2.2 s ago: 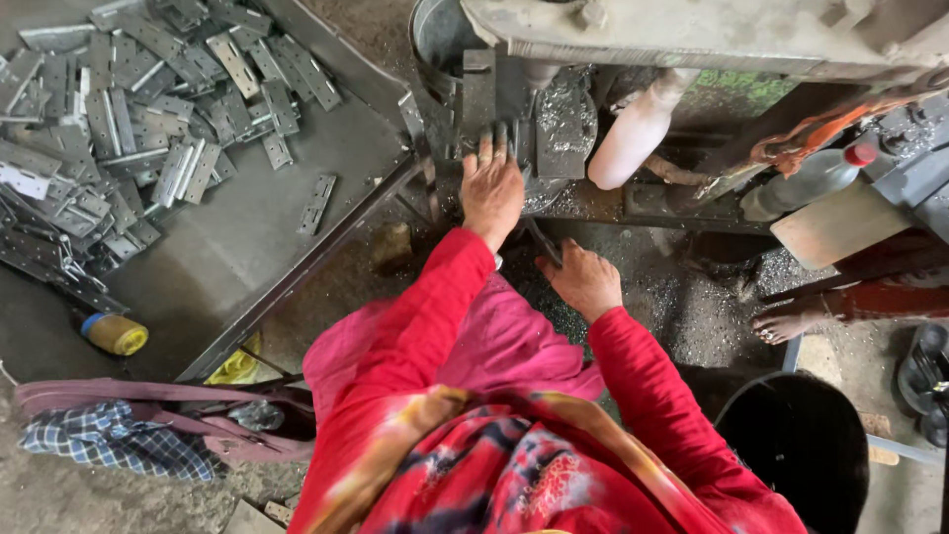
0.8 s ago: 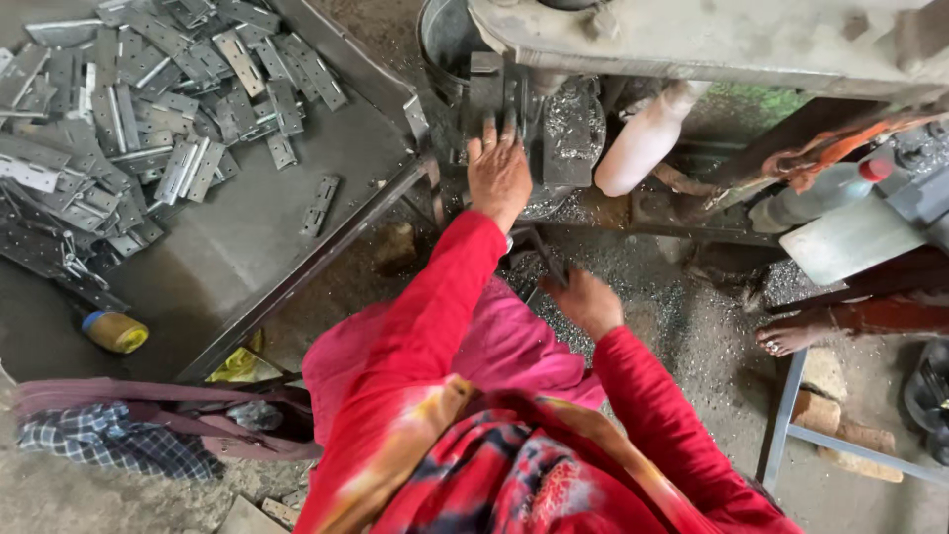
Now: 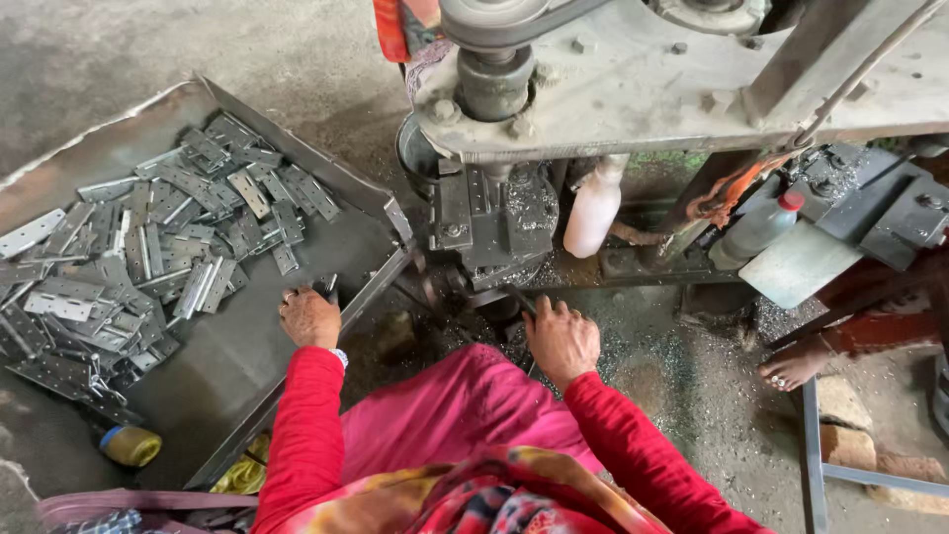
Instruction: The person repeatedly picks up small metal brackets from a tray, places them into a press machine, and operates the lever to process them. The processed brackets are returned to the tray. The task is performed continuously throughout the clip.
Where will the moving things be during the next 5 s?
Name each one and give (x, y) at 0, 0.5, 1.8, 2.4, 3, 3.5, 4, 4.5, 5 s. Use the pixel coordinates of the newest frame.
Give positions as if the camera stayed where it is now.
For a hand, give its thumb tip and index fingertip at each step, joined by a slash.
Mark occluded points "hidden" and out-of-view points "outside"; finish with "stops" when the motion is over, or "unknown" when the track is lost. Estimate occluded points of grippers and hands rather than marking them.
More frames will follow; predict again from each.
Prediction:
bent metal press lever: (519, 298) (513, 287) hidden (525, 276) (520, 289) (521, 302) (522, 289) (522, 308) (525, 316)
metal hinge bracket: (325, 288) (315, 272) (529, 267) (486, 204) (473, 193) (469, 200) (471, 182) stops
left hand: (330, 290)/(304, 285) (311, 280)/(306, 268) (509, 270)/(509, 257) (489, 245)/(480, 223) (488, 240)/(481, 223) (487, 238)/(474, 222) (485, 231)/(480, 219) (481, 221)/(477, 203) (480, 211)/(476, 197)
right hand: (527, 310)/(546, 306) (510, 320)/(538, 300) (549, 280)/(540, 263) (533, 284)/(550, 264) (522, 299)/(546, 284) (527, 320)/(548, 315) (530, 318)/(555, 322) (528, 332)/(548, 327) (530, 346)/(546, 344)

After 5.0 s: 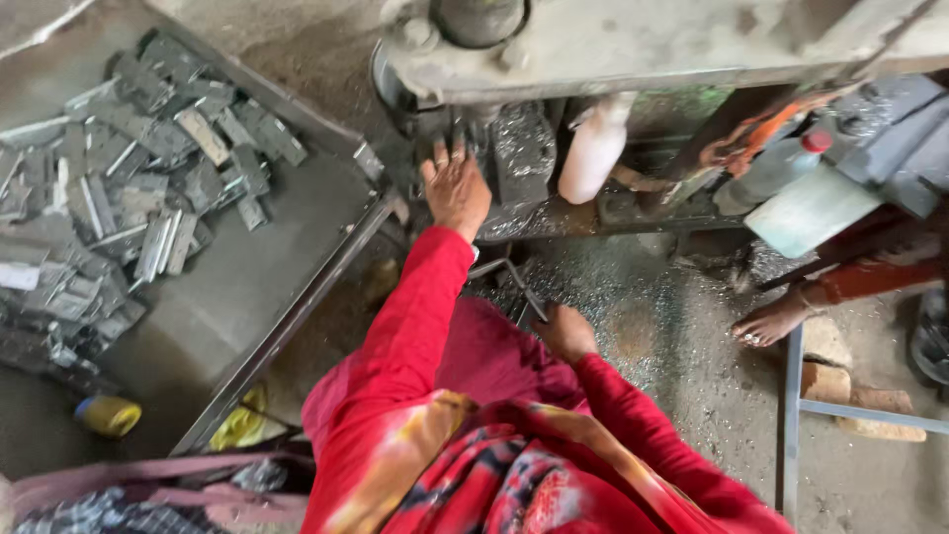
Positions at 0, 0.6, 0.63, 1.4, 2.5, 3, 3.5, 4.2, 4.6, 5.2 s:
bent metal press lever: (522, 285) (514, 260) (515, 260) (516, 258) (519, 261) (522, 271) (519, 281) (525, 271) (527, 285) (523, 274)
metal hinge bracket: (467, 141) (482, 209) (482, 209) (475, 170) (473, 166) (476, 169) (470, 159) (479, 165) (485, 161) (475, 138)
left hand: (475, 172)/(471, 156) (472, 261)/(463, 226) (473, 247)/(462, 218) (486, 217)/(475, 193) (483, 204)/(477, 179) (483, 203)/(480, 178) (481, 200)/(472, 175) (482, 207)/(477, 189) (488, 198)/(482, 183) (484, 182)/(479, 162)
right hand: (527, 317)/(544, 314) (523, 260)/(550, 230) (523, 260)/(549, 231) (522, 264)/(546, 245) (525, 279)/(548, 264) (524, 291)/(549, 284) (528, 313)/(549, 309) (532, 298)/(555, 296) (531, 305)/(554, 304) (527, 306)/(548, 303)

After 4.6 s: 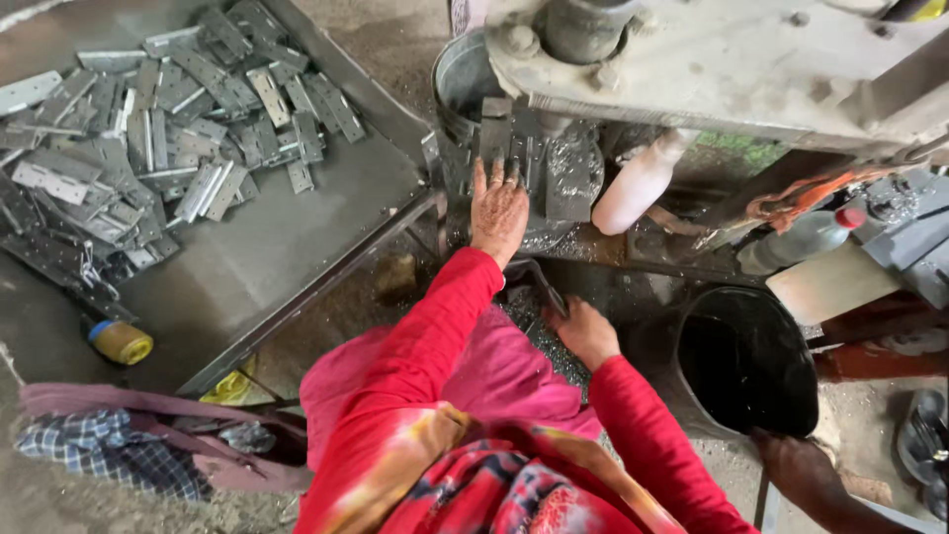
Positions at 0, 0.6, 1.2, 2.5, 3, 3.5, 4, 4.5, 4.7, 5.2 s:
bent metal press lever: (544, 286) (541, 275) (558, 257) (542, 272) (539, 276) (546, 284) (544, 282) (548, 285) (539, 278) (517, 261)
metal hinge bracket: (523, 157) (517, 134) (469, 177) hidden hidden hidden hidden hidden hidden hidden
metal hinge bracket: hidden hidden hidden (350, 213) (366, 205) (382, 209) (380, 206) (443, 232) (529, 269) (543, 281)
left hand: (521, 194)/(517, 179) (519, 178)/(517, 159) (484, 189)/(478, 176) (346, 218)/(329, 208) (374, 219)/(350, 194) (376, 209)/(363, 208) (359, 216)/(353, 195) (461, 253)/(446, 223) (533, 282)/(534, 268) (543, 283)/(540, 267)
right hand: (546, 306)/(568, 309) (542, 306)/(562, 307) (571, 272)/(594, 271) (542, 305)/(565, 278) (534, 318)/(560, 277) (537, 310)/(559, 287) (538, 309)/(561, 281) (542, 303)/(561, 276) (540, 306)/(556, 261) (544, 299)/(554, 263)

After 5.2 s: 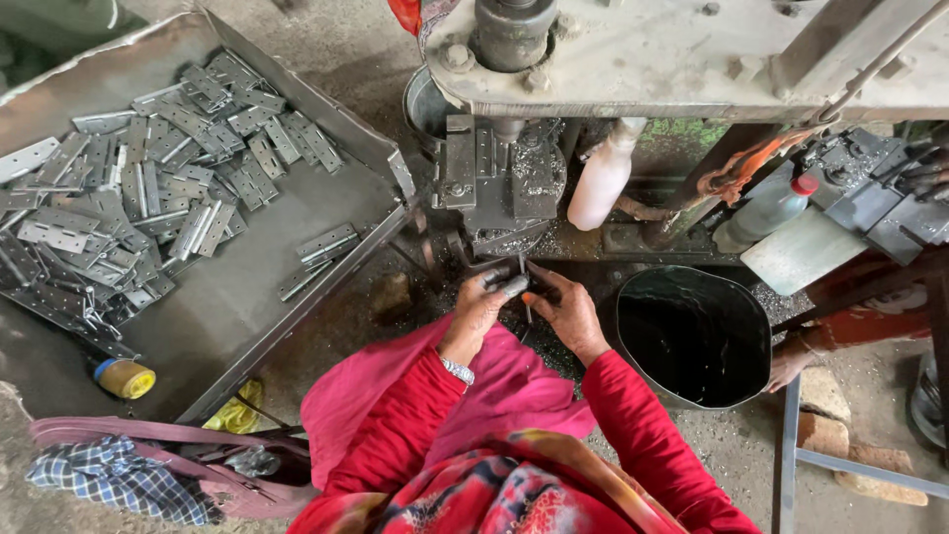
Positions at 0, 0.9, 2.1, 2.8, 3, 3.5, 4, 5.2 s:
bent metal press lever: (497, 266) (518, 268) (525, 278) (501, 234) (504, 235) (494, 244) (498, 240) (511, 285)
metal hinge bracket: (522, 282) (485, 184) (489, 175) stops
metal hinge bracket: hidden hidden hidden (320, 151) (334, 171) (327, 182) stops
bunch of metal hinge brackets: (267, 156) (267, 156) (267, 156) (274, 166) (269, 177) (292, 239) stops
left hand: (522, 284)/(519, 270) (476, 190)/(464, 171) (330, 249)/(308, 245) (337, 147)/(307, 121) (339, 160)/(314, 142) (282, 203)/(238, 187) (249, 206)/(196, 198) (253, 300)/(242, 289)
right hand: (523, 297)/(530, 263) (533, 278)/(551, 255) (532, 293)/(550, 279) (529, 228)/(544, 221) (532, 230)/(549, 234) (528, 240)/(545, 236) (532, 232)/(553, 239) (527, 311)/(545, 288)

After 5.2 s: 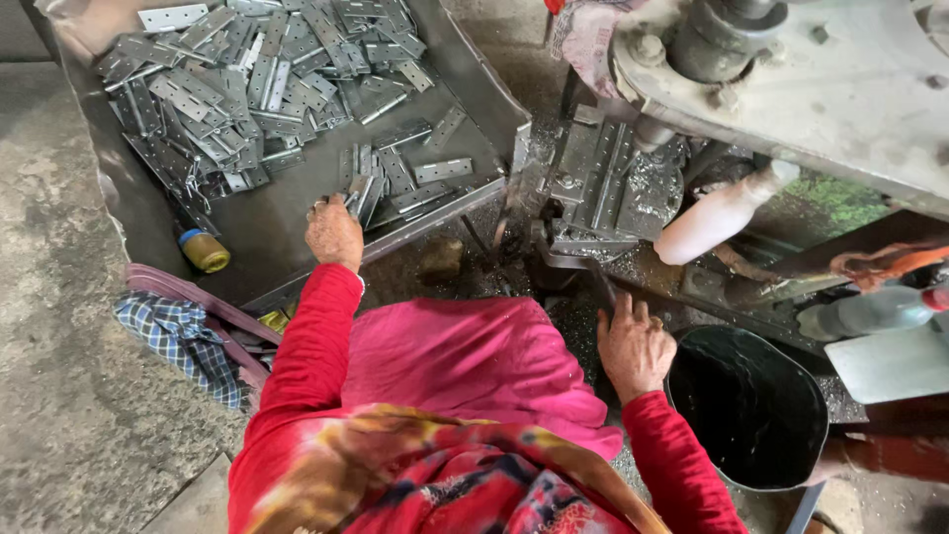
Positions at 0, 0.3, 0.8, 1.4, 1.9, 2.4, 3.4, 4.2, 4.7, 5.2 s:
bent metal press lever: (599, 282) (604, 296) (580, 260) (580, 260) (603, 273) (603, 275) (602, 278) (595, 272) (600, 270) (614, 264)
metal hinge bracket: (607, 175) (607, 175) (607, 175) (607, 175) (607, 175) (607, 175) (607, 156) (610, 174) stops
metal hinge bracket: (344, 202) (386, 195) (603, 288) (605, 292) (471, 182) (444, 177) stops
left hand: (346, 215)/(340, 202) (397, 197)/(392, 188) (613, 294)/(612, 278) (593, 275)/(593, 262) (454, 169)/(450, 158) (600, 214)/(585, 199) (594, 210)/(585, 185) (400, 193)/(360, 182) (405, 195)/(366, 180) (409, 189)/(374, 174)
right hand: (602, 311)/(627, 296) (591, 325)/(616, 295) (604, 309)/(628, 272) (627, 292)/(625, 274) (609, 291)/(625, 279) (592, 297)/(616, 291) (598, 301)/(617, 298) (624, 284)/(638, 288) (632, 280)/(637, 280) (640, 271)/(646, 263)

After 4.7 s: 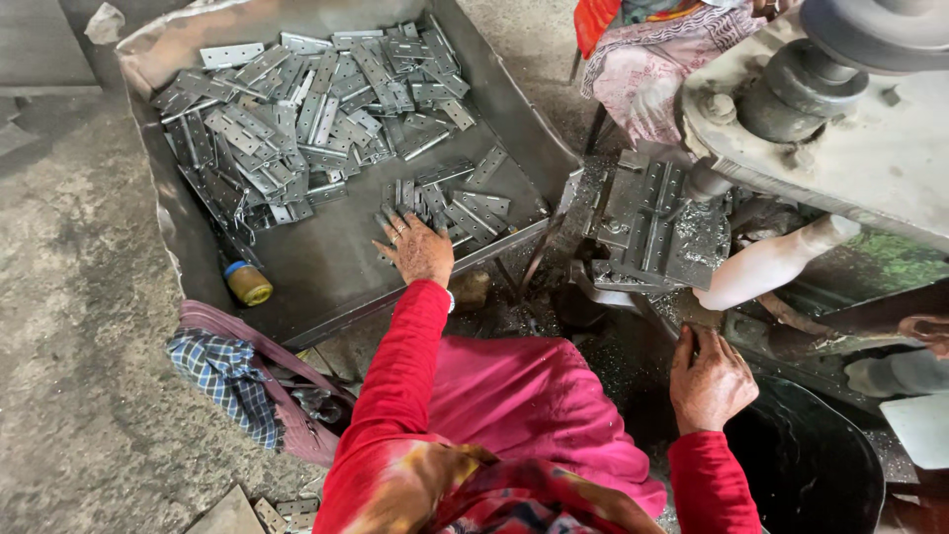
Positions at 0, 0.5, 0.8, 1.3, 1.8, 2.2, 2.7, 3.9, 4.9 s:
bent metal press lever: (652, 316) (668, 310) (705, 302) (705, 302) (705, 302) (705, 302) (675, 280) (672, 279) (652, 327)
left hand: (443, 228)/(403, 213) (447, 223)/(412, 207) (455, 226)/(418, 208) (459, 227)/(426, 212) (457, 199)/(424, 181) (453, 219)/(419, 203) (449, 225)/(413, 203) (445, 226)/(419, 206) (477, 221)/(461, 194)
right hand: (688, 328)/(693, 328) (700, 320)/(705, 312) (815, 395)/(809, 388) (820, 451)/(821, 443) (812, 460)/(822, 452) (826, 442)/(843, 434) (698, 274)/(707, 280) (697, 291)/(701, 285) (660, 360)/(677, 353)

